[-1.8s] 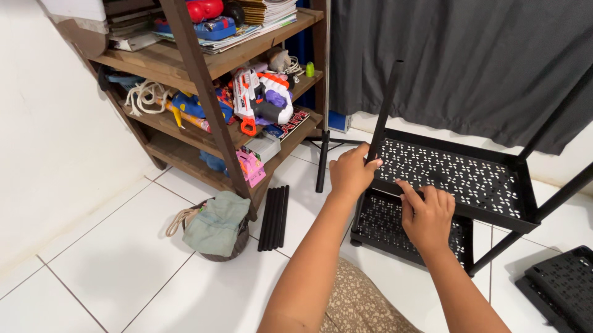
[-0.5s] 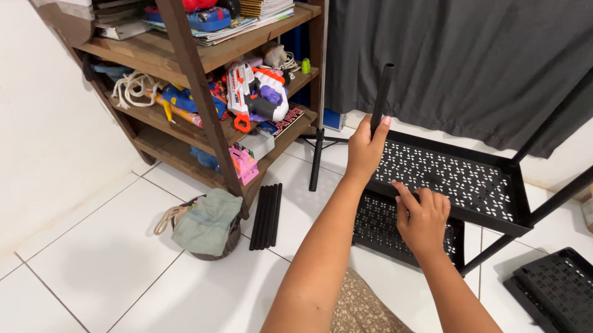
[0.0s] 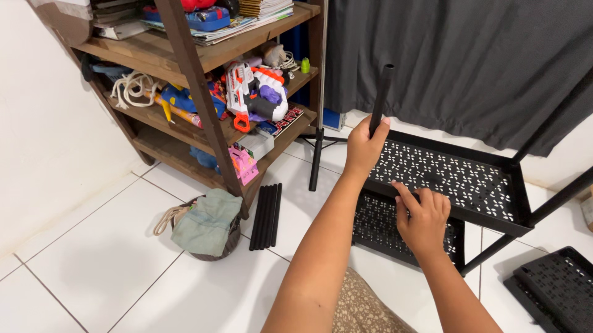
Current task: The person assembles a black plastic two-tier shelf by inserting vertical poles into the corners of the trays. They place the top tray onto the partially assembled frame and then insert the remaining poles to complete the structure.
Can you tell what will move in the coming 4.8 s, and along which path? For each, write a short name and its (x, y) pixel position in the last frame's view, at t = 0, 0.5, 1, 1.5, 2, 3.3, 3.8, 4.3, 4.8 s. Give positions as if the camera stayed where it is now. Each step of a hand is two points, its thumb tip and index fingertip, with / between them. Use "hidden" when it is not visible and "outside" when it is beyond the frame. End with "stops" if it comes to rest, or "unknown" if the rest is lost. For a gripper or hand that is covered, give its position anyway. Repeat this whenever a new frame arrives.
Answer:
black plastic tiered shelf frame: (442, 190) (441, 191) (441, 190) (435, 179) (436, 168) (407, 163) (404, 161) (406, 161) (389, 160)
black plastic pole: (377, 120) (376, 125) (376, 126) (385, 126) (419, 129) (465, 137) (466, 138) (470, 139) (566, 166)
left hand: (388, 120)/(387, 129) (390, 125)/(383, 137) (392, 129)/(385, 141) (400, 127)/(398, 140) (427, 127)/(420, 134) (420, 194)/(407, 182) (423, 196)/(411, 185) (422, 192)/(412, 181) (316, 184)/(318, 169)
right hand: (399, 198)/(395, 184) (397, 199)/(395, 186) (393, 201)/(396, 186) (401, 196)/(403, 184) (428, 193)/(428, 181) (459, 141)/(444, 158) (446, 140)/(443, 155) (449, 142)/(449, 151) (331, 187)/(349, 162)

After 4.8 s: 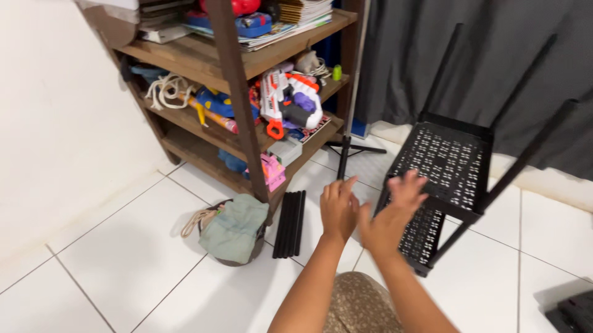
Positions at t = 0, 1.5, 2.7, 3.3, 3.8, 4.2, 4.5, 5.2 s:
black plastic tiered shelf frame: (440, 180) (443, 177) (512, 214) stops
black plastic pole: hidden (339, 172) (451, 145) (476, 150) (493, 153) (493, 155) (499, 156) (495, 149)
left hand: (353, 197)/(357, 182) (353, 207)/(346, 202) (460, 201)/(450, 190) (463, 207)/(454, 195) (463, 211)/(455, 198) (485, 197)/(470, 183) (529, 158)/(511, 151) (519, 142)/(507, 153)
right hand: (371, 202)/(396, 179) (401, 198)/(401, 176) (462, 231)/(467, 219) (464, 231)/(471, 221) stops

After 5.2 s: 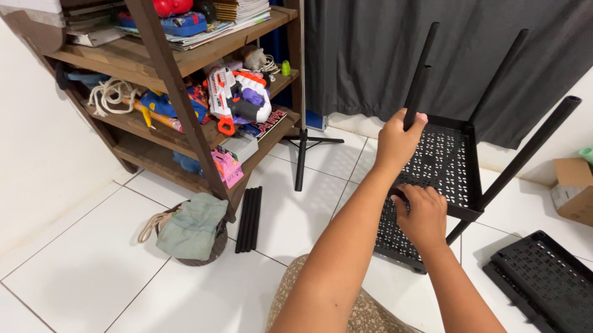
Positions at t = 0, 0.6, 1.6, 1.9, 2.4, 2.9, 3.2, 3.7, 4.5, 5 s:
black plastic tiered shelf frame: (430, 178) (433, 178) (432, 179) (433, 180) (434, 179) (432, 178) (432, 179) (412, 174) (382, 158) (384, 159)
black plastic pole: (409, 122) (416, 126) (404, 125) (406, 127) (420, 127) (417, 124) (411, 124) (386, 122) (358, 113) (357, 117)
left hand: (425, 114)/(420, 125) (429, 119)/(426, 127) (423, 118)/(419, 123) (423, 119)/(420, 123) (431, 123)/(427, 128) (429, 118)/(426, 124) (427, 119)/(424, 125) (400, 115)/(397, 119) (374, 100)/(374, 117) (374, 107)/(375, 124)
right hand: (396, 199)/(400, 189) (397, 199)/(401, 190) (396, 199)/(402, 191) (397, 199)/(401, 191) (402, 202)/(400, 190) (397, 199)/(400, 190) (395, 198)/(400, 190) (376, 196)/(379, 189) (351, 183)/(352, 174) (353, 184)/(353, 173)

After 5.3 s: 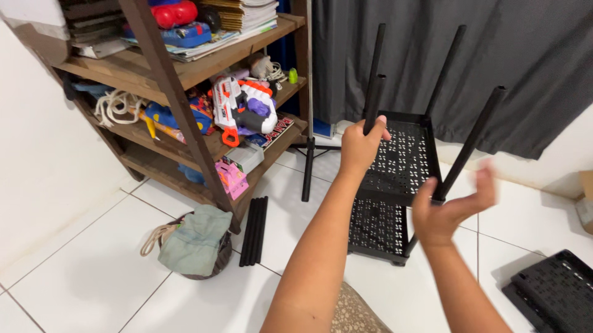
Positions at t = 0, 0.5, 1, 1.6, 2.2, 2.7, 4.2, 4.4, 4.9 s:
black plastic pole: (368, 128) (368, 130) (363, 131) (365, 128) (364, 129) (362, 130) (364, 137) stops
left hand: (384, 119)/(386, 136) (386, 120)/(386, 140) (380, 122)/(379, 142) (389, 104)/(377, 113) (383, 101)/(380, 121) (384, 108)/(374, 121) (384, 117)/(375, 133) (385, 116)/(378, 132) (384, 113)/(381, 128)
right hand: (437, 177)/(481, 170) (455, 131)/(458, 149) (460, 132)/(458, 150) (460, 131)/(458, 147) (459, 132)/(458, 149) (457, 133)/(456, 149) (340, 145)/(361, 134) (340, 144)/(361, 129) (341, 146)/(355, 134)

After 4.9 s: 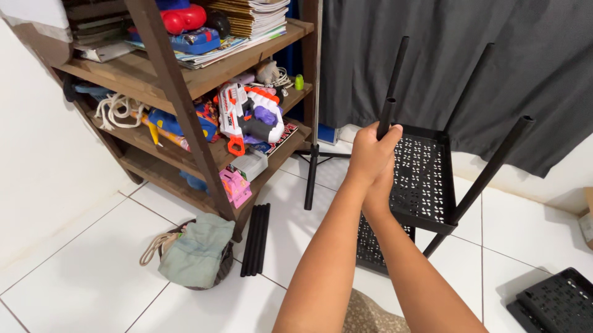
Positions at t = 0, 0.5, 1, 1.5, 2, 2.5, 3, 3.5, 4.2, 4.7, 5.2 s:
left hand: (398, 126)/(395, 140) (400, 124)/(396, 140) (397, 119)/(395, 126) (400, 117)/(397, 122) (396, 115)/(389, 137) (394, 116)/(388, 137) (394, 117)/(388, 139) (398, 117)/(393, 134) (400, 119)/(392, 137) (398, 119)/(392, 130) (388, 138)/(386, 159)
right hand: (352, 157)/(367, 145) (350, 158)/(371, 144) (356, 179)/(365, 158) (356, 194)/(372, 183) (355, 196)/(372, 183) (355, 197)/(373, 184) (355, 196)/(371, 181) (357, 197)/(373, 181) (357, 197)/(373, 179) (356, 197)/(373, 184) (365, 201)/(373, 198)

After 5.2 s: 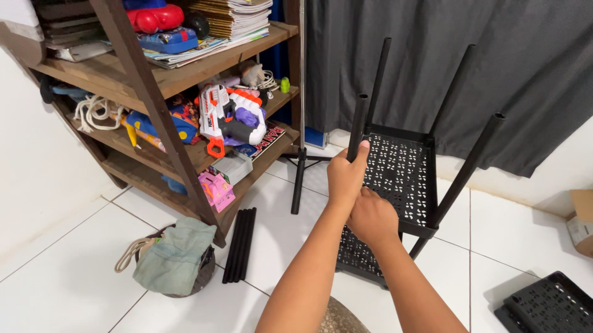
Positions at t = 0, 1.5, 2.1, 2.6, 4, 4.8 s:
right hand: (346, 206)/(355, 203) (340, 208)/(355, 198) (449, 168)/(491, 161) (447, 162)/(441, 178) (446, 166)/(451, 186) (446, 166)/(448, 183)

